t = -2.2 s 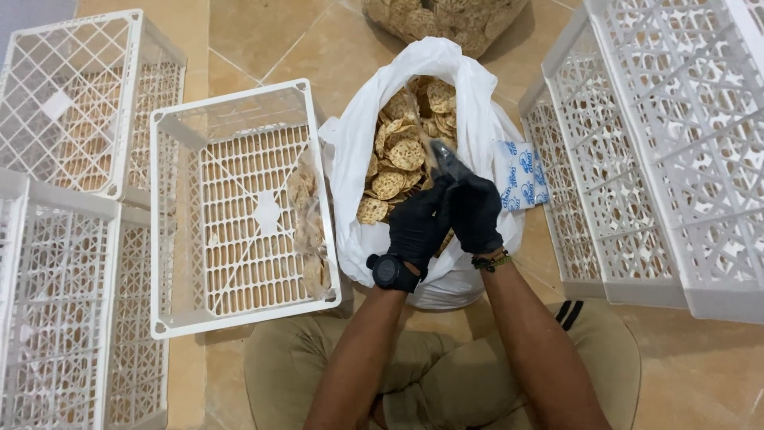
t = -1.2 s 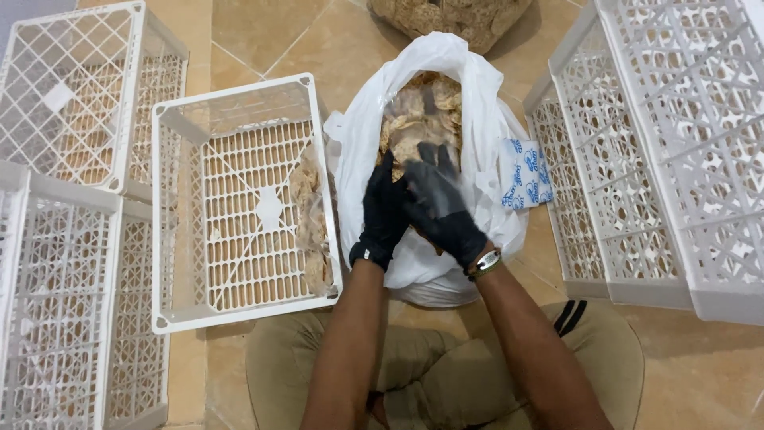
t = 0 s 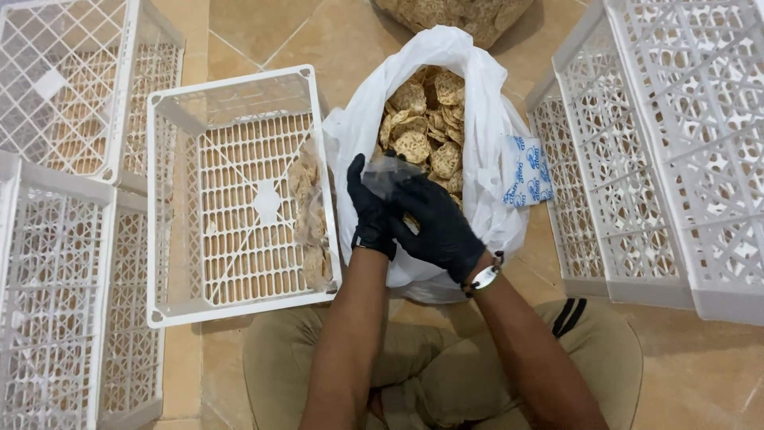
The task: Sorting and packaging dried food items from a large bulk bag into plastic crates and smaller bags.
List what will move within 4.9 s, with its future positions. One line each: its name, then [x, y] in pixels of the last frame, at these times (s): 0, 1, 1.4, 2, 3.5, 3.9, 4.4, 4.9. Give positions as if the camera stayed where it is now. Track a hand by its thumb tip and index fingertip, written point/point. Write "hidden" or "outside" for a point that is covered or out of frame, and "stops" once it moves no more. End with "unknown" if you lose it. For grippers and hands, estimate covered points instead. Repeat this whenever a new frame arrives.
small clear plastic bag: [389, 177] [386, 179] [391, 177] [395, 168] [416, 150] [397, 172] stops
round dried chip: hidden hidden hidden [429, 170] [422, 156] [387, 163] stops
left hand: [365, 155]/[382, 159] [350, 161]/[387, 154] [351, 155]/[391, 150] [360, 145]/[385, 152] [398, 158]/[410, 153] [370, 161]/[398, 154] [370, 155]/[402, 145] [367, 161]/[406, 150]
right hand: [383, 219]/[382, 192] [442, 189]/[445, 167] [448, 172]/[452, 155] [449, 170]/[450, 157] [442, 172]/[450, 160] [425, 182]/[425, 176] [468, 161]/[471, 153] [462, 195]/[460, 181]

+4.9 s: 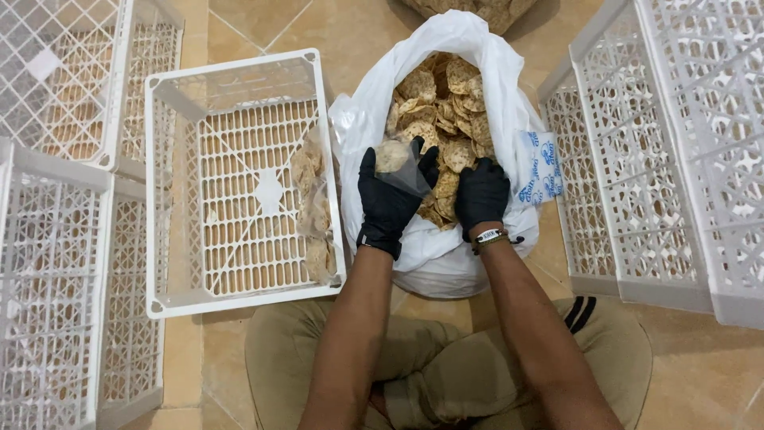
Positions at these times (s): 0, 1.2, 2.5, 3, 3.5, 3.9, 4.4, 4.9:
small clear plastic bag: [400, 167] [391, 168] [399, 162] [400, 158] [409, 158] [409, 163] [418, 159] [415, 154]
small stack of round dried chips: hidden hidden [455, 166] [429, 185] [464, 153] [440, 149] [460, 146] [467, 146]
left hand: [373, 151]/[414, 140] [364, 154]/[394, 136] [369, 152]/[411, 141] [367, 162]/[409, 148] [384, 151]/[418, 142] [387, 141]/[386, 143] [447, 170]/[405, 131] [456, 186]/[425, 141]
right hand: [470, 187]/[468, 173] [443, 226]/[450, 187] [460, 172]/[464, 152] [442, 182]/[450, 171] [473, 159]/[458, 165] [425, 183]/[426, 154] [448, 157]/[449, 151] [451, 151]/[462, 150]

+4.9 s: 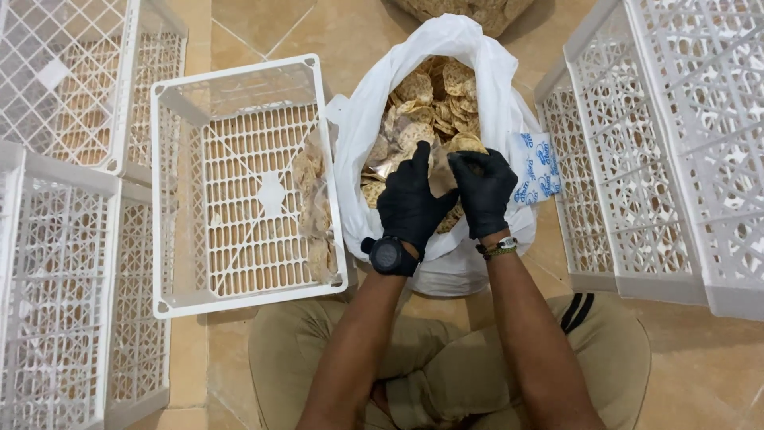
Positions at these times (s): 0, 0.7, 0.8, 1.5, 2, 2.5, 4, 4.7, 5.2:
small clear plastic bag: [414, 156] [419, 154] [419, 155] [417, 154] [432, 159] [429, 144] [401, 165] [405, 162] [407, 164]
small stack of round dried chips: [466, 148] [495, 144] [475, 168] [415, 147] [427, 156] [410, 139] [370, 178] [376, 177] [381, 179]
round dried chip: hidden hidden hidden hidden hidden hidden hidden [485, 152] [447, 152]
left hand: [455, 187]/[424, 143] [430, 161]/[425, 156] [429, 159]/[424, 153] [442, 166]/[437, 149] [442, 177]/[397, 140] [356, 168]/[391, 153] [336, 159]/[364, 150] [338, 161]/[368, 148] [344, 159]/[370, 154]
right hand: [450, 153]/[461, 152] [497, 152]/[506, 133] [474, 167]/[494, 133] [448, 156]/[461, 157] [457, 151]/[458, 131] [469, 149]/[472, 130] [493, 147]/[489, 120] [493, 147]/[491, 136] [449, 161]/[458, 155]

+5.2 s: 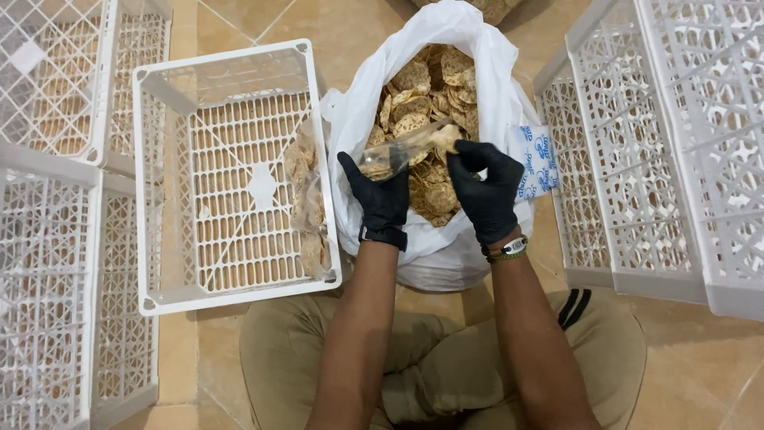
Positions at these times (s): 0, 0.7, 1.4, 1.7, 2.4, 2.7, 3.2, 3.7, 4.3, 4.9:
small clear plastic bag: [403, 153] [408, 160] [409, 161] [411, 168] [406, 164] [407, 162] [404, 155] [398, 165] stops
round dried chip: [445, 140] [400, 158] [389, 166] [389, 168] [377, 167] [380, 167] [378, 164] hidden hidden hidden
round dried chip: hidden hidden hidden hidden hidden hidden [472, 134] [387, 162] [384, 167] [379, 167]
left hand: [339, 147]/[366, 142] [356, 146]/[385, 139] [352, 152]/[382, 137] [361, 145]/[384, 136] [347, 155]/[370, 140] [343, 153]/[373, 139] [339, 157]/[372, 137] [345, 158]/[379, 138] [356, 152]/[380, 139] [338, 157]/[367, 143]
right hand: [447, 150]/[456, 144] [432, 171]/[434, 175] [404, 181]/[432, 152] [419, 183]/[428, 169] [450, 173]/[455, 156] [434, 201]/[440, 197] [494, 132]/[508, 120] [432, 167]/[423, 173] [418, 198]/[428, 131] [434, 186]/[440, 174]

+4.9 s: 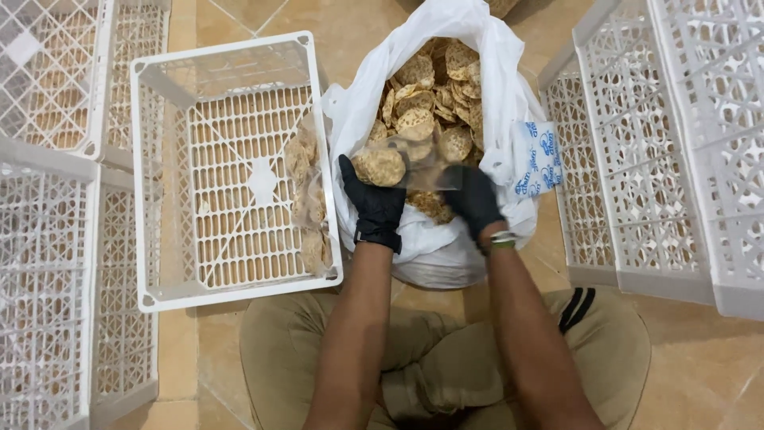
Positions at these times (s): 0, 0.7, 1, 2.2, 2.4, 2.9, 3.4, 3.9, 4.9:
small clear plastic bag: [403, 164] [401, 154] [400, 159] [405, 163] [401, 172] [402, 179] [407, 174] stops
round dried chip: hidden [454, 130] [423, 146] [381, 163] [381, 169] [390, 175] stops
left hand: [338, 154]/[368, 140] [331, 153]/[365, 135] [336, 150]/[368, 137] [342, 151]/[367, 139] [343, 155]/[367, 144] [354, 158]/[375, 148] [364, 152]/[379, 145] [360, 157]/[374, 148] [353, 155]/[372, 147]
right hand: [436, 185]/[442, 172] [468, 130]/[478, 124] [440, 154]/[446, 139] [463, 154]/[469, 144] [428, 190]/[441, 171] [405, 199]/[412, 163] [459, 163]/[463, 138] [448, 166]/[460, 135] [472, 140]/[474, 127]

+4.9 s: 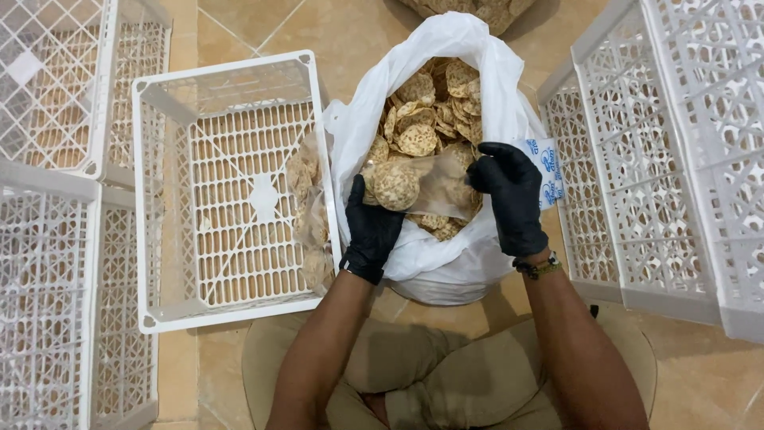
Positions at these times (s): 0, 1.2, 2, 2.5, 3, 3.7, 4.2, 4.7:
left hand: [359, 171]/[378, 163] [349, 173]/[367, 165] [349, 174]/[362, 166] [348, 176]/[363, 167] [349, 175]/[363, 166] [348, 173]/[366, 164] [347, 174]/[370, 165] [354, 170]/[378, 162]
right hand: [480, 158]/[482, 145] [465, 182]/[469, 154] [461, 180]/[477, 139] [449, 190]/[453, 172] [403, 219]/[420, 190] [489, 157]/[501, 145] [473, 152]/[498, 150] [443, 167]/[465, 158]

